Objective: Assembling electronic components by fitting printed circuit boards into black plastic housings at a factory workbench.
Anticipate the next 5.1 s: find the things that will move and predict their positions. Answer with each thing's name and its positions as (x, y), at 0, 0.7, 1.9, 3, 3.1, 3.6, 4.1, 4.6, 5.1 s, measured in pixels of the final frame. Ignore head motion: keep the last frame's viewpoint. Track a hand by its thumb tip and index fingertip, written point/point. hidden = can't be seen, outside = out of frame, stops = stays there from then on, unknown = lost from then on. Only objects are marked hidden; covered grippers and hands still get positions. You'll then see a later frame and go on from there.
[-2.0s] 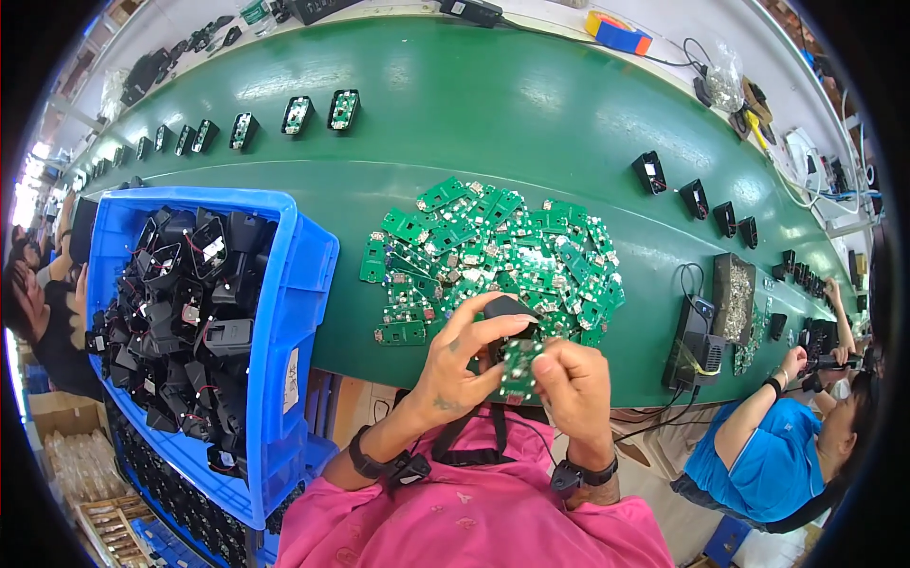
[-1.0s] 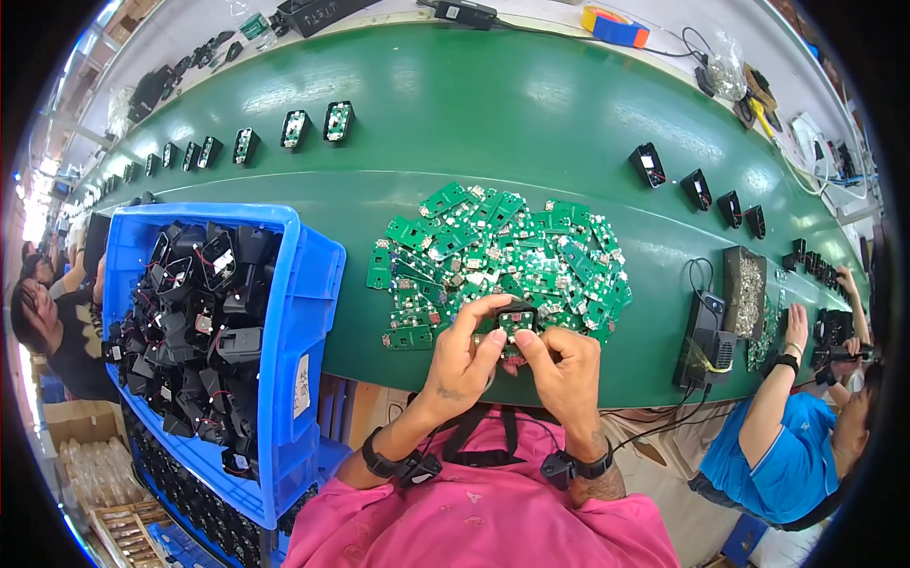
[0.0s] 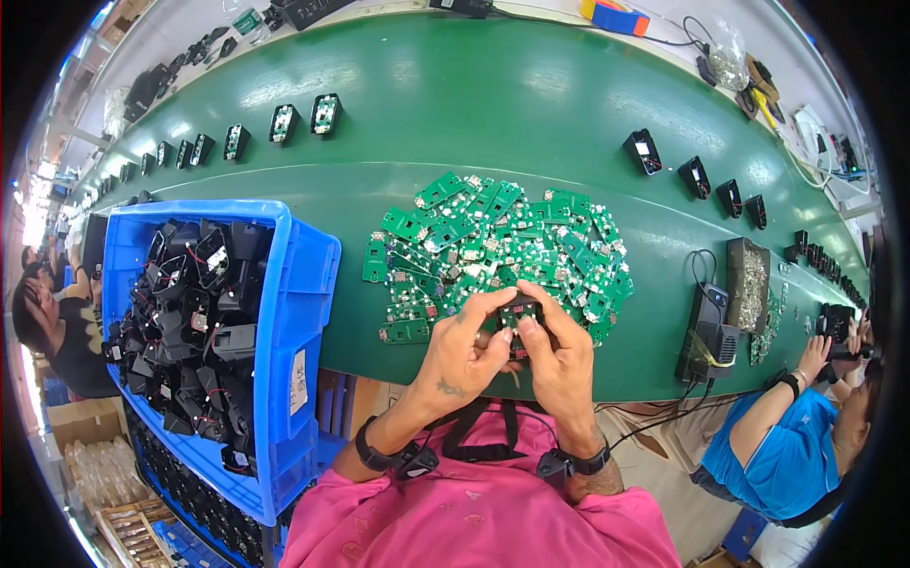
black plastic housing: (520, 324) (411, 106) (393, 104) stops
green circuit board: (519, 325) (410, 105) (393, 102) stops
black plastic housing: (643, 152) (643, 152) (643, 152) (475, 326) (479, 328) (517, 306) (517, 303) (530, 318) (534, 317)
green circuit board: hidden hidden hidden hidden hidden (586, 336) (573, 334) (529, 339) (527, 334)
left hand: (501, 333)/(508, 291) (398, 108)/(394, 99) (571, 485)/(614, 322) (449, 306)/(475, 278) (440, 302)/(470, 279) (527, 326)/(510, 265) (536, 325)/(504, 264) (537, 350)/(533, 293) (537, 347)/(529, 288)
right hand: (525, 322)/(523, 287) (608, 347)/(593, 310) (594, 425)/(604, 321) (581, 297)/(594, 260) (588, 279)/(596, 253) (595, 319)/(579, 318) (577, 329)/(561, 324) (559, 327)/(567, 307) (538, 342)/(537, 337)

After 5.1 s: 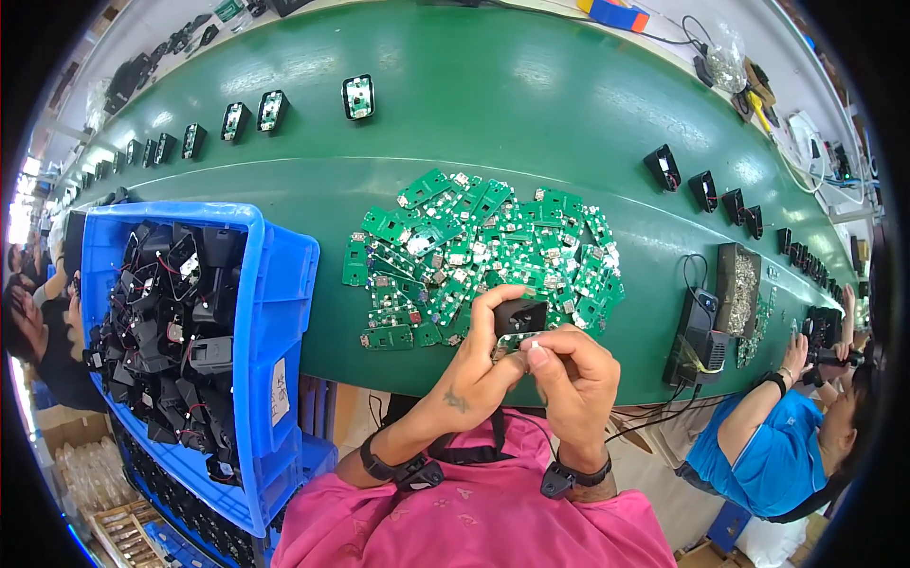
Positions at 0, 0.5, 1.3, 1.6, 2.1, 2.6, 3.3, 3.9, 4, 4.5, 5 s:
black plastic housing: (520, 319) (527, 328) (535, 339) (540, 341) (532, 344) (512, 341) (518, 361) (500, 332) (520, 338) stops
green circuit board: (515, 342) (524, 356) (528, 365) (532, 364) (524, 373) (521, 363) (539, 375) (522, 360) (534, 359) (517, 338) (512, 341)
left hand: (525, 355)/(517, 292) (516, 366)/(521, 288) (521, 380)/(532, 299) (520, 380)/(536, 302) (520, 373)/(528, 309) (514, 369)/(509, 306) (506, 371)/(509, 318) (489, 346)/(477, 300) (491, 346)/(496, 303) (501, 347)/(507, 302) (496, 345)/(507, 299)
right hand: (527, 353)/(526, 347) (539, 369)/(540, 364) (540, 381)/(540, 376) (539, 379)/(539, 374) (534, 370)/(534, 366) (542, 358)/(538, 355) (517, 364)/(524, 381) (513, 367)/(516, 374) (526, 358)/(532, 370) (528, 336)/(534, 330) (523, 332)/(525, 292)

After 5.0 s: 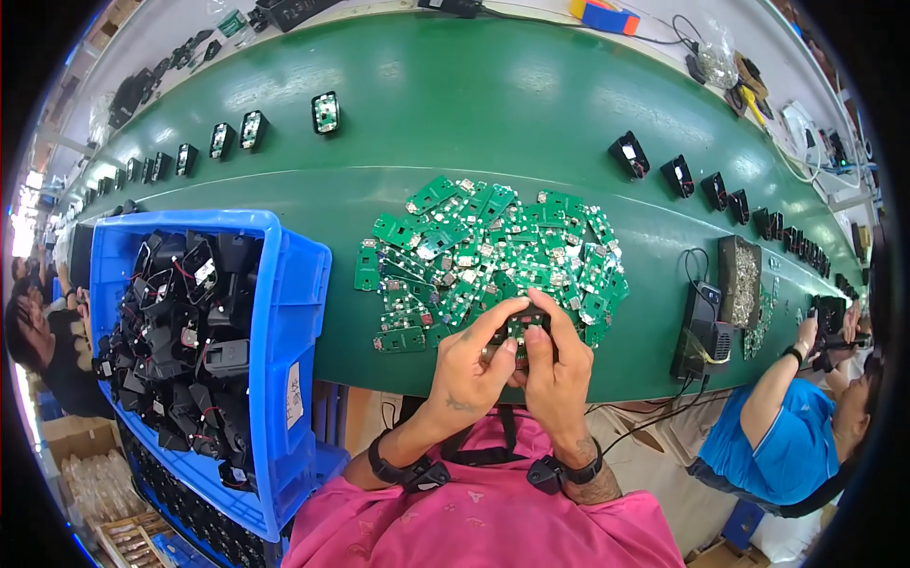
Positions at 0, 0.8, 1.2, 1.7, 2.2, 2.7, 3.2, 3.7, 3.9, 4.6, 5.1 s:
black plastic housing: (526, 331) (485, 115) (389, 108) stops
green circuit board: (525, 335) (484, 113) (389, 106) stops
black plastic housing: (202, 268) (202, 268) (202, 268) (353, 382) (400, 353) (408, 340) (412, 309) (441, 319) (444, 315) (458, 308) (479, 311)
green circuit board: (432, 195) (432, 195) (432, 195) (432, 195) (426, 186) (414, 211) (494, 287) (517, 323) (511, 343) (500, 350) (498, 341)
left hand: (509, 343)/(518, 298) (441, 359)/(425, 316) (397, 379)/(389, 355) (328, 396)/(362, 331) (381, 348)/(395, 320) (396, 334)/(405, 309) (408, 305)/(416, 274) (449, 317)/(453, 285) (442, 309)/(448, 282) (450, 298)/(462, 280) (460, 308)/(478, 278)
right hand: (535, 329)/(535, 291) (491, 142)/(496, 94) (245, 286)/(243, 259) (397, 435)/(391, 425) (442, 197)/(447, 173) (441, 218)/(448, 210) (507, 266)/(503, 306) (532, 313)/(525, 348) (526, 329)/(522, 361) (524, 339)/(517, 362) (520, 331)/(522, 345)

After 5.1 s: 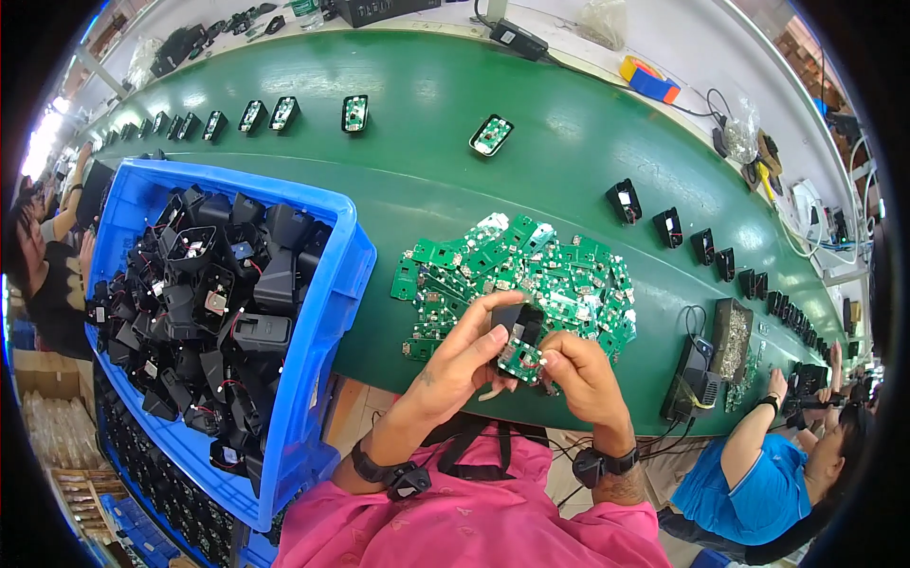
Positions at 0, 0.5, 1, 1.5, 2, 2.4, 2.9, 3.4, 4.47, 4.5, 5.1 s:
black plastic housing: (518, 329) (521, 337) (524, 335) (537, 356) (542, 359) (531, 346) (536, 363) (545, 345) (560, 347) (561, 346) (492, 143)
green circuit board: (522, 361) (525, 356) (525, 353) (533, 376) (546, 371) (534, 361) (536, 373) (549, 375) (560, 348) (561, 348) (493, 142)
left hand: (500, 325)/(513, 301) (513, 363)/(519, 307) (520, 364)/(515, 309) (520, 386)/(529, 321) (520, 385)/(538, 332) (520, 380)/(519, 325) (520, 383)/(531, 342) (519, 359)/(537, 324) (522, 356)/(532, 317) (523, 356)/(533, 317) (482, 138)/(480, 121)
right hand: (543, 354)/(541, 367) (544, 346)/(541, 338) (536, 361)/(531, 358) (544, 387)/(547, 386) (541, 384)/(546, 382) (544, 360)/(544, 351) (532, 379)/(531, 380) (534, 381)/(539, 390) (543, 351)/(551, 309) (543, 350)/(551, 309) (590, 253)/(607, 238)

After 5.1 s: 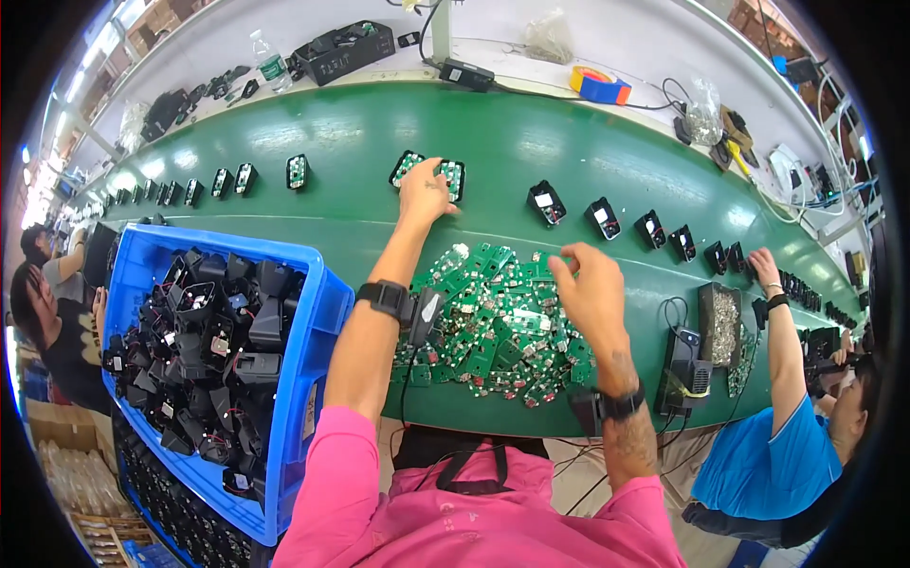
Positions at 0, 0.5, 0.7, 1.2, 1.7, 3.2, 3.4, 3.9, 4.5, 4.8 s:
black plastic housing: (449, 180) (423, 176) stops
green circuit board: (449, 179) (423, 174) stops
black plastic housing: (546, 203) (503, 246) (477, 327) (450, 347) (458, 364) (499, 307) (507, 311) (525, 328) (525, 341) (530, 325)
green circuit board: hidden hidden hidden hidden hidden (570, 374) (558, 375) (554, 374) (590, 367) (582, 374)
left hand: (443, 176)/(441, 161) (493, 277)/(466, 231) (491, 353)/(474, 311) (472, 375)/(457, 334) (472, 394)/(474, 357) (521, 353)/(495, 304) (522, 357)/(502, 309) (515, 359)/(509, 318) (526, 384)/(525, 333) (551, 378)/(532, 311)
right hand: (553, 266)/(570, 249) (522, 291)/(524, 254) (496, 383)/(500, 338) (477, 398)/(483, 377) (502, 407)/(509, 405) (578, 363)/(566, 365) (577, 370)/(571, 365) (575, 368)/(577, 361) (591, 352)/(578, 352) (569, 357)/(558, 358)

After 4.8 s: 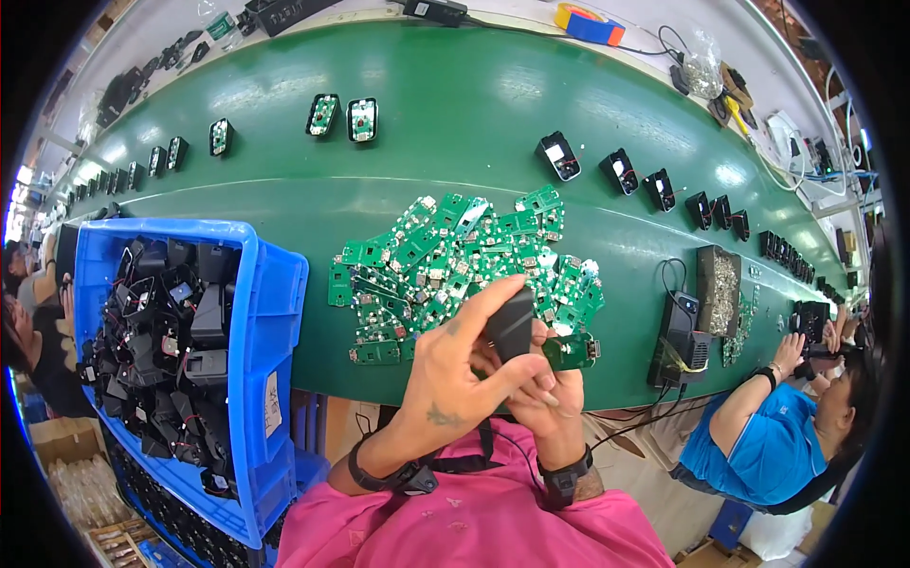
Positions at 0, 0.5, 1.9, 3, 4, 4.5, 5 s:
black plastic housing: (510, 325) (514, 339) (526, 317) (518, 360) (443, 319) (482, 358) (496, 343)
green circuit board: (570, 351) (537, 353) hidden (511, 383) (465, 350) (486, 389) (491, 359)
left hand: (535, 363)/(511, 281) (529, 382)/(511, 288) (529, 346)/(519, 281) (499, 397)/(512, 324) (448, 338)/(431, 285) (497, 396)/(481, 335) (473, 360)/(477, 307)
right hand: (555, 330)/(543, 332) (558, 324)/(550, 324) (538, 324)/(542, 313) (522, 396)/(528, 396) (469, 378)/(476, 362) (495, 390)/(504, 395) (508, 367)/(510, 384)

